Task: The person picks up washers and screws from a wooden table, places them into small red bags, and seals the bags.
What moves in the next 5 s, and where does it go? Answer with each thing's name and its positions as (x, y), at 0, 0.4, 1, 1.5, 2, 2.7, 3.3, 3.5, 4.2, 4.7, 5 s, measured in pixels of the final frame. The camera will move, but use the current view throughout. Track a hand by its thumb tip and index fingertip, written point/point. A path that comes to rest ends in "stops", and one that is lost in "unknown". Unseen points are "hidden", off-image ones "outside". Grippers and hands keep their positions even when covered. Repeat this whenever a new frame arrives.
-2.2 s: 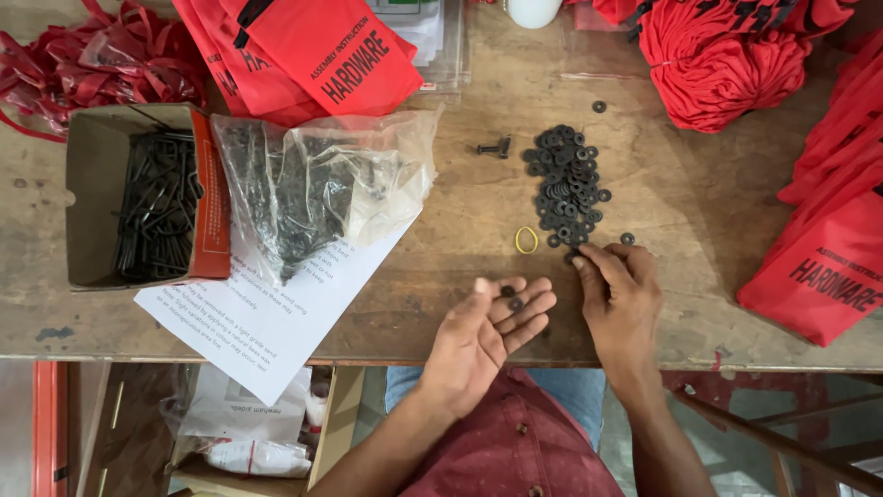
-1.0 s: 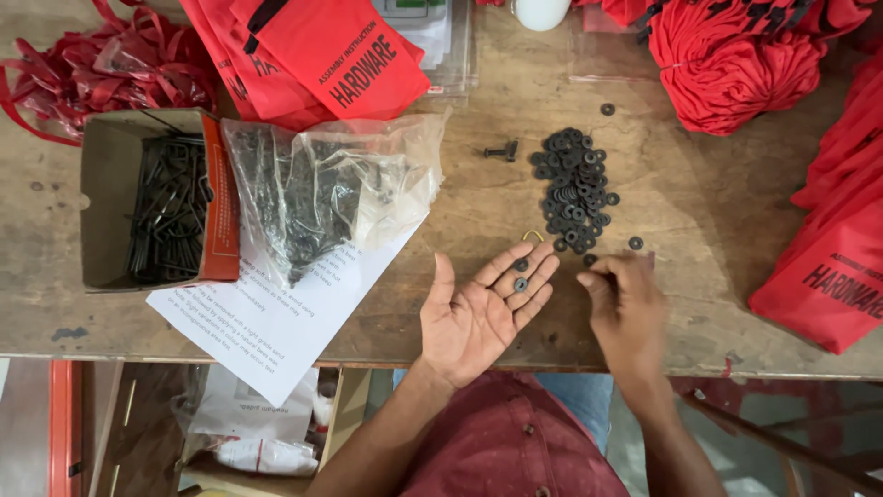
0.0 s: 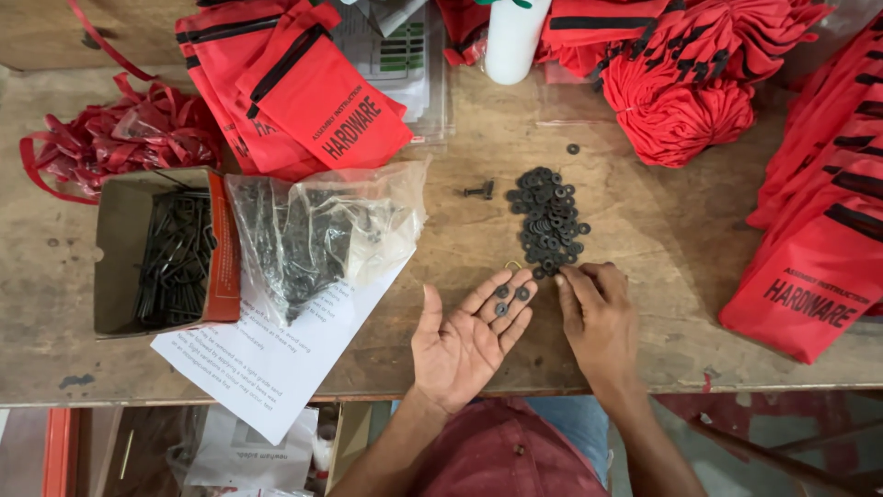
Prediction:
black washer: (560, 272) (523, 311) (515, 310) stops
black washer: hidden (566, 282) (566, 282) (566, 282) (566, 282) (535, 304) (482, 331) stops
black washer: hidden (559, 271) (559, 271) (559, 271) (559, 271) (559, 271) (559, 271) (559, 271) (559, 275) (504, 333) (497, 333)
left hand: (424, 284)/(509, 272) (418, 283)/(504, 269) (414, 282)/(502, 266) (414, 282)/(501, 265) (409, 284)/(498, 265) (411, 283)/(500, 265) (408, 284)/(500, 266) stops
right hand: (561, 282)/(565, 269) (535, 309)/(540, 303) (589, 290)/(587, 279) (575, 282)/(577, 265) (584, 283)/(586, 269) (542, 309)/(544, 293) (552, 300)/(553, 278) (547, 294)/(553, 273) (562, 280)/(565, 265) (511, 337)/(510, 321) (580, 314)/(584, 298)

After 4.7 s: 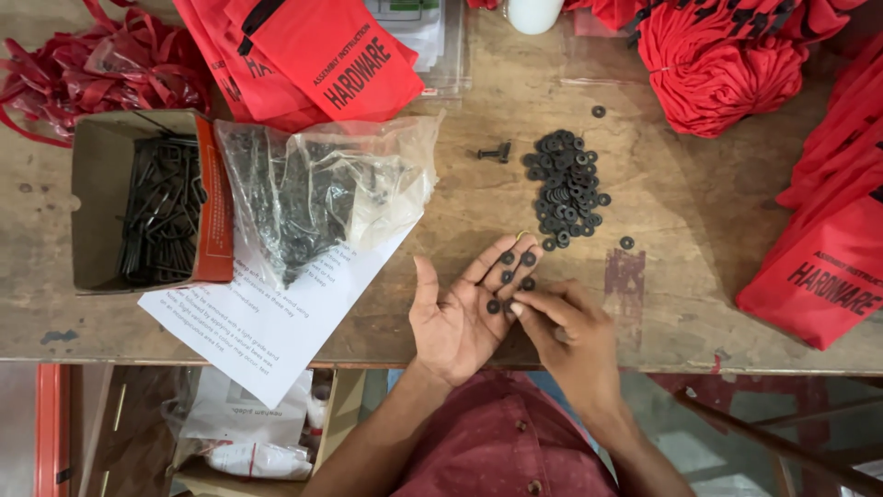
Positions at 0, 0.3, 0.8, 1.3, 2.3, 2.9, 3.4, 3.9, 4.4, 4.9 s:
black washer: (626, 243) (626, 243) (626, 243) (625, 241) (468, 286) (470, 292) stops
black washer: hidden hidden hidden hidden hidden (572, 237) (520, 275) (484, 277) stops
right hand: (520, 311)/(520, 294) (593, 289)/(598, 273) (642, 272)/(645, 258) (625, 245)/(633, 231) (498, 303)/(466, 281) (575, 242)/(581, 225) (529, 280)/(532, 263) (543, 261)/(540, 245) (587, 305)/(586, 284) (481, 352)/(487, 300)

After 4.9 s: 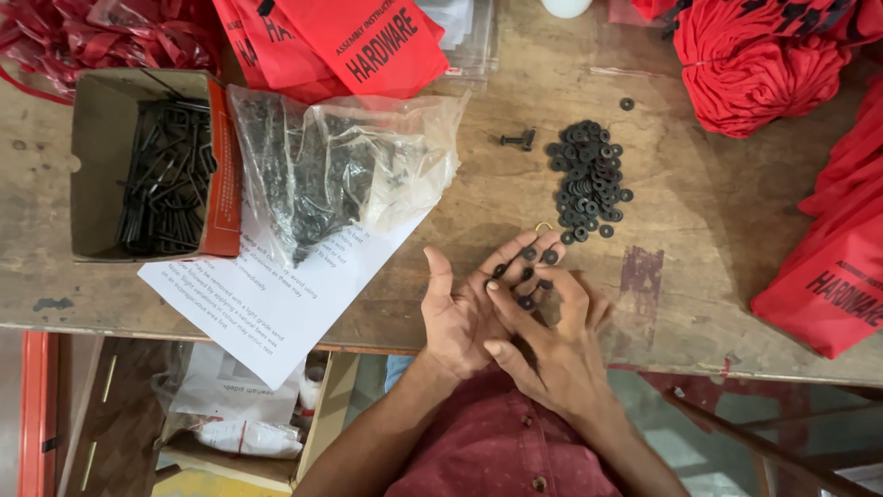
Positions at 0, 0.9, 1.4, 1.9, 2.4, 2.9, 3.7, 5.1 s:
left hand: (420, 246)/(534, 234) (421, 245)/(533, 235) (420, 246)/(533, 235) (421, 246)/(533, 233) (420, 246)/(532, 232) (424, 246)/(534, 234) (422, 246)/(533, 234) (545, 237)/(566, 217)
right hand: (491, 345)/(500, 293) (531, 306)/(541, 261) (523, 335)/(531, 291) (504, 352)/(512, 308) (516, 360)/(527, 317) (523, 353)/(533, 310) (521, 337)/(545, 283) (538, 231)/(503, 216)

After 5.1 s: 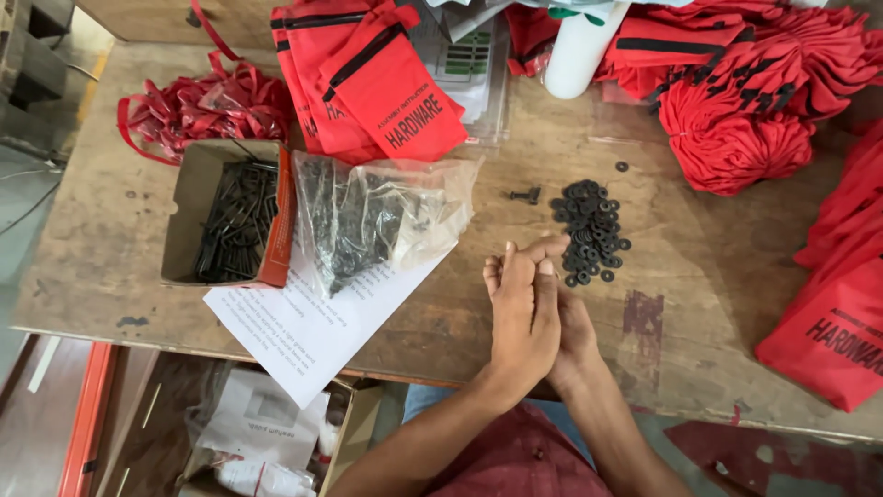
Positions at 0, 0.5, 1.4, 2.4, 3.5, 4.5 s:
red hardware bag: (396, 97) (397, 99) (394, 186) (581, 323) (643, 302) outside
left hand: (543, 265)/(562, 250) (377, 82)/(362, 56) (361, 176)/(405, 151) (584, 328)/(620, 324) (592, 319)/(643, 313) (590, 344)/(602, 330)
right hand: (545, 269)/(515, 256) (570, 248)/(520, 258) (581, 253)/(531, 263) (660, 268)/(588, 289) (625, 352)/(667, 306) (727, 338)/(772, 315)

